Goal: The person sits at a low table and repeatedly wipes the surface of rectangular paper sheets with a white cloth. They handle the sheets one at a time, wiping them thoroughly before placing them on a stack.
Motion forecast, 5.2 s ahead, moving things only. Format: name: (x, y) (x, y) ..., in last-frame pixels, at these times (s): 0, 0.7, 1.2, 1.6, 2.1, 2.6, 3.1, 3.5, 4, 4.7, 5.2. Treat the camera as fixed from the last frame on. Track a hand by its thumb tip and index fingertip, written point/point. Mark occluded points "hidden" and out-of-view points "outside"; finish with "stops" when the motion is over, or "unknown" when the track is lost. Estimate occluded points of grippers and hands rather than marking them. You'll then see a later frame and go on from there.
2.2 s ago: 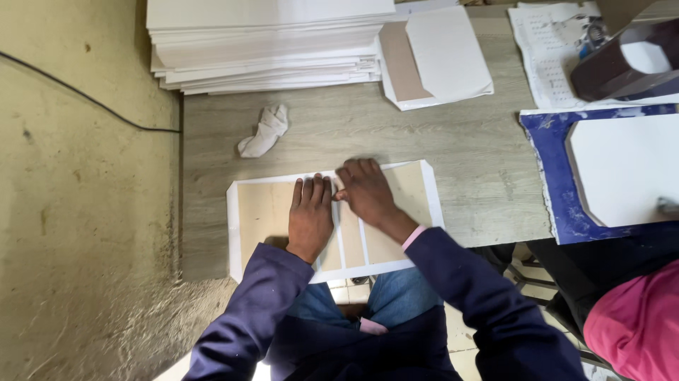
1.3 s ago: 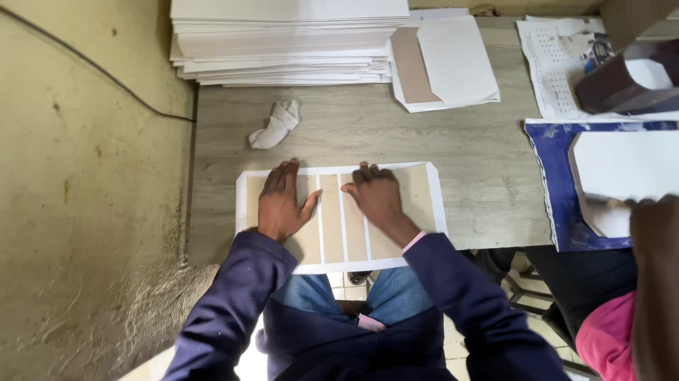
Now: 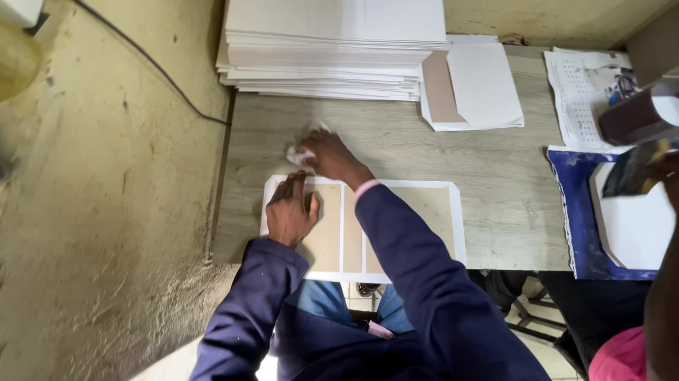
white paper-covered cardboard book cover: (361, 230) (360, 231) (360, 232) (362, 241) (348, 278) (364, 284) (424, 236) (357, 217) stops
crumpled white cloth: (303, 155) (322, 185) (306, 181) (322, 149) (336, 110) stops
left hand: (314, 196)/(302, 176) (302, 191)/(302, 176) (286, 182)/(288, 173) (334, 262)/(342, 271) (288, 273)/(267, 274) (330, 261)/(273, 212) (338, 283)/(327, 248) (289, 176)/(286, 158) (310, 172)/(312, 158) (361, 190)/(352, 168) (357, 191)/(355, 177)
right hand: (303, 161)/(299, 149) (327, 192)/(329, 190) (298, 191)/(298, 190) (322, 164)/(329, 151) (359, 209)/(363, 184) (324, 226)/(319, 213) (500, 168)/(493, 143) (435, 182)/(432, 173) (362, 192)/(374, 165) (363, 189)/(371, 178) (369, 192)/(373, 183)

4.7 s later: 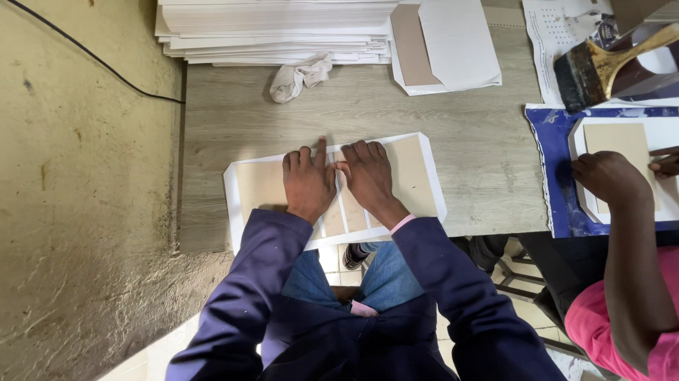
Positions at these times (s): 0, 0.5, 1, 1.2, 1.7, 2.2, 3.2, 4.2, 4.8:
white paper-covered cardboard book cover: (334, 193) (337, 192) (330, 196) (333, 194) (330, 194) (326, 194) (328, 192) (317, 252) (319, 206)
crumpled white cloth: (299, 77) (299, 77) (299, 77) (299, 77) (299, 77) (341, 148) (266, 141) (288, 93) (288, 93)
left hand: (334, 165)/(322, 141) (329, 166)/(326, 151) (309, 175)/(287, 156) (303, 170)/(292, 157) (283, 165)/(270, 150) (274, 163)/(268, 151) (288, 172)/(284, 168) (276, 261)/(260, 257) (281, 180)/(262, 155)
right hand: (336, 163)/(345, 151) (342, 165)/(347, 156) (349, 169)/(361, 152) (358, 164)/(377, 148) (385, 167)/(393, 170) (339, 153)/(334, 148) (265, 141)/(267, 138) (370, 243)/(385, 245) (386, 214)/(392, 214)

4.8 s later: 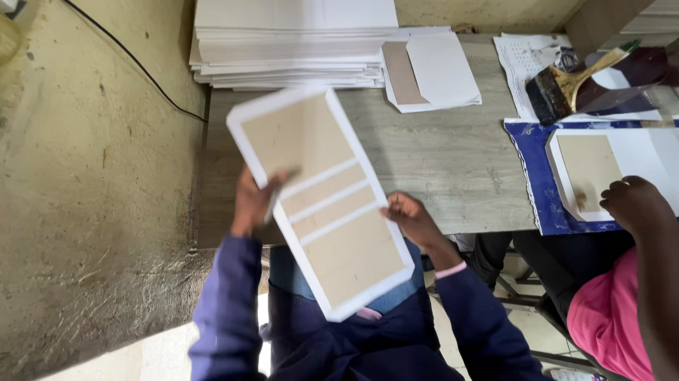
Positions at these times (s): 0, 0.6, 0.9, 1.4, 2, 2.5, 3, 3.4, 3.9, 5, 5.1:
white paper-covered cardboard book cover: (324, 201) (353, 274) (354, 276) (354, 271) (345, 264) (348, 265) (350, 263) (344, 237) stops
crumpled white cloth: (296, 110) (296, 110) (296, 110) (296, 110) (296, 110) (296, 110) (296, 110) (296, 110) (296, 110) (320, 125) (354, 118)
left hand: (291, 175)/(274, 158) (309, 202)/(304, 177) (301, 220)/(318, 217) (302, 200)/(308, 193) (289, 186)/(292, 180) (288, 194)/(290, 185) (295, 196)/(299, 188) (285, 151)/(289, 147) (296, 176)/(296, 161) (306, 173)/(309, 164) (306, 174)/(310, 168)
right hand: (383, 208)/(388, 209) (425, 177)/(395, 176) (411, 228)/(403, 217) (402, 195)/(400, 189) (388, 180)/(381, 178) (388, 176)/(383, 183) (394, 179)/(390, 184) (366, 146)/(370, 145) (313, 171)/(321, 160) (341, 152)/(335, 152) (372, 144)/(371, 143)

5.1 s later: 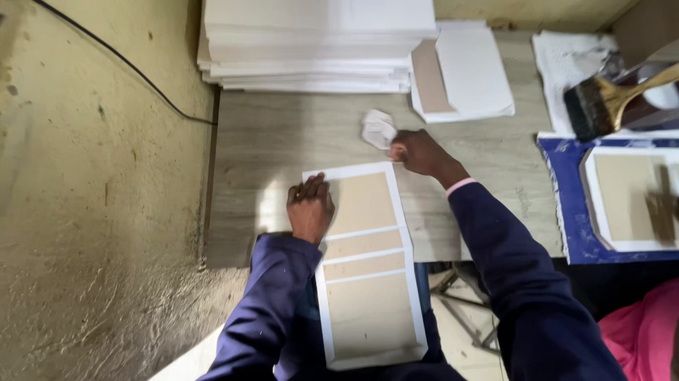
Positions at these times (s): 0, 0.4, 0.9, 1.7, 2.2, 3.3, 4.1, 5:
white paper-covered cardboard book cover: (364, 257) (363, 258) (351, 244) (368, 264) (365, 256) (369, 260) (359, 263) (359, 260)
crumpled white cloth: (380, 130) (407, 123) stops
left hand: (324, 190)/(329, 183) (287, 206)/(293, 186) (274, 191)/(274, 177) (312, 184)/(303, 170) (311, 167)/(305, 156) (308, 186)/(316, 171) (319, 199)/(321, 192) (333, 197)/(336, 173)
right hand: (396, 156)/(395, 155) (337, 332)/(329, 345) (484, 208)/(455, 210) (412, 178)/(413, 172) (419, 168)/(416, 162) (417, 165)/(413, 166) (334, 196)/(336, 180) (341, 199)/(368, 184)

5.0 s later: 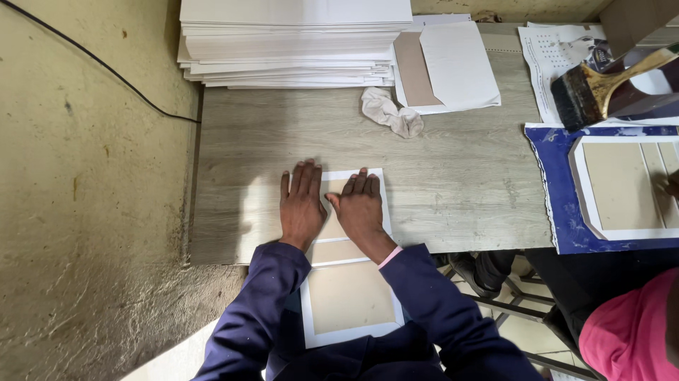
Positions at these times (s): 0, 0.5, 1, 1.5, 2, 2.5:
white paper-covered cardboard book cover: (345, 254) (347, 252) (344, 261) (330, 260) (359, 190) (351, 177)
crumpled white cloth: (392, 113) (311, 167) (448, 178) (444, 192) (469, 198) (366, 127)
left hand: (317, 192)/(319, 167) (313, 195)/(321, 183) (284, 260)/(281, 280) (326, 249)/(309, 216) (366, 206)/(346, 169) (352, 191)/(321, 155)
right hand: (326, 194)/(353, 178) (316, 177)/(319, 174) (447, 188)/(456, 194) (437, 200)/(447, 200) (476, 200)/(476, 204) (370, 131)/(375, 133)

